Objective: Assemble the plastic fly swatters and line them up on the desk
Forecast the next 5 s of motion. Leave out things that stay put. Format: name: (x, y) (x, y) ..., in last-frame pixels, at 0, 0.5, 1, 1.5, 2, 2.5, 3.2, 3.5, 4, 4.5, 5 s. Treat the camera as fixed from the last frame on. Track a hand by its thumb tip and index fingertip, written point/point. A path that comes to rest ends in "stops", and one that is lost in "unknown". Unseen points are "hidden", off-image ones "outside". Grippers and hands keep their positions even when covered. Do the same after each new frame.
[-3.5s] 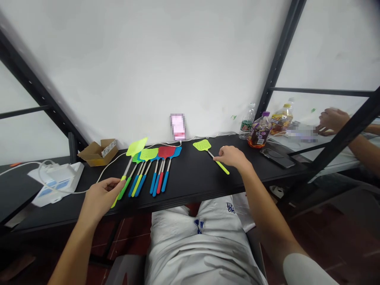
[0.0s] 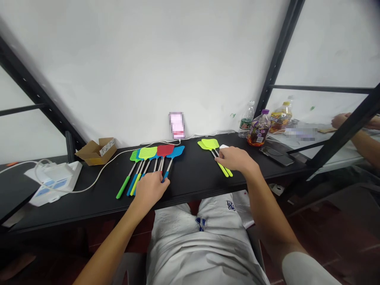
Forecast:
blue swatter head: (177, 151) (197, 140) (205, 143) (190, 160) (192, 163) (198, 171) (194, 167) stops
metal swatter rod: (169, 165) (183, 164) (183, 174) (174, 186) (174, 187) (179, 192) (175, 194) (160, 197) (158, 192) (139, 187) (151, 185)
blue handle grip: (165, 177) (170, 189) (169, 193) hidden hidden hidden hidden (142, 228) (147, 225) (157, 213) (180, 187)
left hand: (165, 179)/(161, 186) (170, 189)/(165, 195) (176, 191)/(177, 188) (175, 185)/(174, 195) (177, 185)/(168, 201) (183, 189)/(170, 208) (181, 192)/(165, 209) (171, 180)/(157, 202) (164, 176)/(152, 201) (125, 176)/(140, 199) (154, 177)/(149, 203)
right hand: (217, 159)/(222, 161) (208, 143)/(210, 150) (210, 147)/(212, 154) (197, 173)/(201, 178) (206, 175)/(203, 167) (211, 166)/(209, 169) (206, 161)/(204, 161) (207, 160)/(206, 158) (196, 162)/(197, 156) (161, 227)/(174, 218) (179, 191)/(195, 190)

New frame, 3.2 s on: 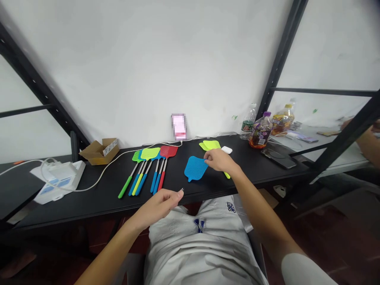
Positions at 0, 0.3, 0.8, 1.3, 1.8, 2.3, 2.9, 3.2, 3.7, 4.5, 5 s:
blue swatter head: (195, 168) (198, 168) (196, 169) (197, 169) (197, 169) (197, 169) (197, 169) (197, 169) (196, 170) (196, 158) (197, 159)
metal swatter rod: (176, 194) (161, 196) (160, 191) (141, 186) (152, 185) (149, 178) (156, 180) (167, 187) (169, 189) (165, 201) (170, 191)
blue handle grip: hidden (149, 223) (153, 221) (165, 208) (188, 183) (212, 153) (209, 159) hidden hidden hidden hidden
left hand: (183, 192)/(167, 208) (173, 179)/(159, 201) (166, 175)/(154, 199) (129, 174)/(143, 197) (157, 176)/(151, 201) (151, 175)/(150, 188) (158, 177)/(159, 187) (168, 183)/(167, 197) (171, 188)/(173, 198) (176, 188)/(171, 206) (178, 188)/(168, 204)
right hand: (208, 162)/(206, 161) (208, 161)/(207, 159) (198, 163)/(199, 157) (163, 226)/(176, 217) (181, 191)/(197, 190) (214, 154)/(215, 158) (209, 157)/(211, 154) (193, 165)/(194, 167) (193, 185)/(198, 164) (196, 157)/(196, 155) (197, 156)/(196, 158)

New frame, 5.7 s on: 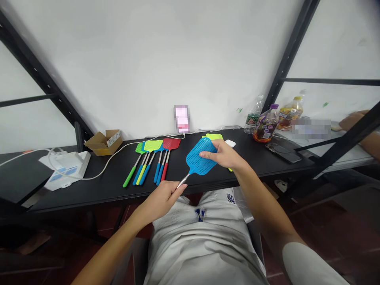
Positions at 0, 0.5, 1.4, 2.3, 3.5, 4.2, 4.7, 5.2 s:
blue swatter head: (201, 156) (199, 157) (126, 135) (100, 172) (113, 155) (210, 132) (210, 138) (200, 141)
metal swatter rod: (179, 185) (178, 185) (161, 176) (157, 165) (161, 167) (219, 143) (216, 150) (209, 151)
blue handle grip: hidden hidden (210, 150) (187, 164) (178, 176) (210, 167) (221, 164) (220, 166)
left hand: (186, 185)/(172, 196) (185, 184)/(171, 196) (159, 163)/(168, 173) (153, 160)/(157, 164) (176, 178)/(175, 162) (185, 185)/(184, 186) (159, 170)/(154, 171) (158, 171)/(153, 175)
right hand: (199, 155)/(198, 155) (195, 156)/(194, 157) (210, 153)/(213, 150) (196, 163)/(188, 159) (186, 178)/(185, 179) (223, 148)/(225, 153) (216, 157)/(219, 154) (213, 158)/(217, 155)

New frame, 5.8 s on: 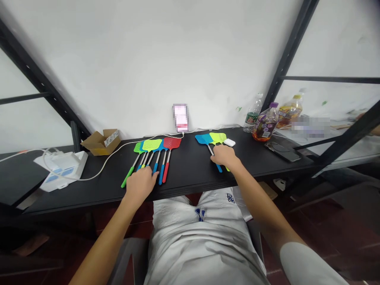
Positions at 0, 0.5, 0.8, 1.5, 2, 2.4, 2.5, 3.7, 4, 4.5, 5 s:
blue swatter head: (160, 146) (159, 145) (155, 149) (209, 126) (183, 145) (186, 152) (186, 152) (201, 170) (193, 164) (184, 151) (198, 160)
metal swatter rod: (158, 157) (155, 158) (147, 162) (187, 153) (176, 183) (169, 180) (169, 180) hidden hidden hidden hidden
blue handle grip: (155, 168) (148, 170) (135, 176) (168, 179) (169, 214) hidden hidden hidden hidden hidden hidden
left hand: (156, 172)/(151, 176) (149, 173)/(146, 178) (137, 177)/(130, 184) (168, 184)/(165, 185) (181, 186)/(180, 183) (172, 176)/(174, 185) (172, 176)/(172, 187) (183, 186)/(173, 198) (180, 180)/(171, 193) (176, 174)/(169, 188) (182, 180)/(174, 193)
right hand: (213, 157)/(215, 154) (206, 152)/(213, 153) (204, 153)/(212, 156) (209, 130)/(202, 142) (180, 161)/(178, 172) (188, 155)/(189, 152) (191, 156)/(191, 151) (205, 157)/(196, 149) (208, 157)/(202, 161) (203, 154)/(199, 157) (204, 159)/(200, 160)

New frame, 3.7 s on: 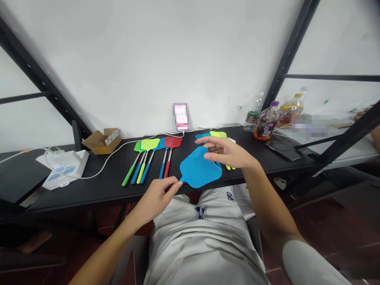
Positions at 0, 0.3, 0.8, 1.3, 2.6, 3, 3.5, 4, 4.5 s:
blue swatter head: (200, 168) (192, 162) (184, 150) (196, 159) (193, 157) stops
metal swatter rod: hidden hidden hidden hidden (164, 190) (168, 184) (191, 156) (198, 148) (208, 141)
blue handle grip: hidden hidden hidden hidden (141, 218) (149, 218) (176, 174) (179, 170) (186, 168)
left hand: (183, 185)/(172, 196) (179, 178)/(170, 191) (176, 173)/(168, 186) (182, 179)/(174, 191) (176, 179)/(172, 193) (177, 178)/(176, 188) (178, 178)/(180, 183) (179, 177)/(180, 181) (184, 179)/(181, 186)
right hand: (205, 155)/(195, 148) (207, 156)/(201, 160) (202, 153)/(199, 155) (203, 157)/(199, 159) (201, 155)/(205, 155) (179, 163)/(185, 170) (194, 140)/(200, 153) (192, 146)/(194, 153) (208, 131)/(209, 140)

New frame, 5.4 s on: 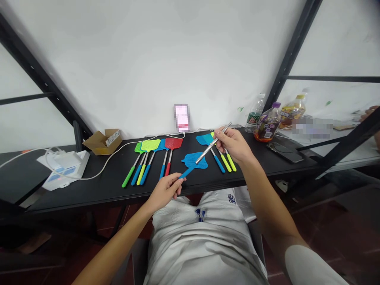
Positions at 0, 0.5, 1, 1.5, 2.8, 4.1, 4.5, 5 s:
blue swatter head: (195, 161) (193, 160) (191, 159) (200, 160) (224, 155) (218, 156) (215, 146) (209, 143)
metal swatter rod: (214, 142) (194, 147) (161, 155) (179, 155) (196, 170) (194, 171) (189, 167) (187, 163)
blue handle grip: (186, 173) (184, 173) (175, 181) (170, 177) (180, 181) (177, 181) (174, 178) (173, 174)
left hand: (185, 179)/(187, 182) (187, 181)/(184, 188) (183, 183)/(180, 185) (179, 177)/(180, 174) (184, 182)/(187, 186) (179, 182)/(182, 189) (177, 179)/(180, 184) (175, 176)/(179, 180)
right hand: (215, 130)/(215, 139) (183, 162)/(185, 164) (184, 163)/(187, 159) (196, 161)/(198, 151) (213, 144)/(215, 145) (225, 134)/(223, 146) (240, 126)/(220, 134) (220, 135)/(216, 133)

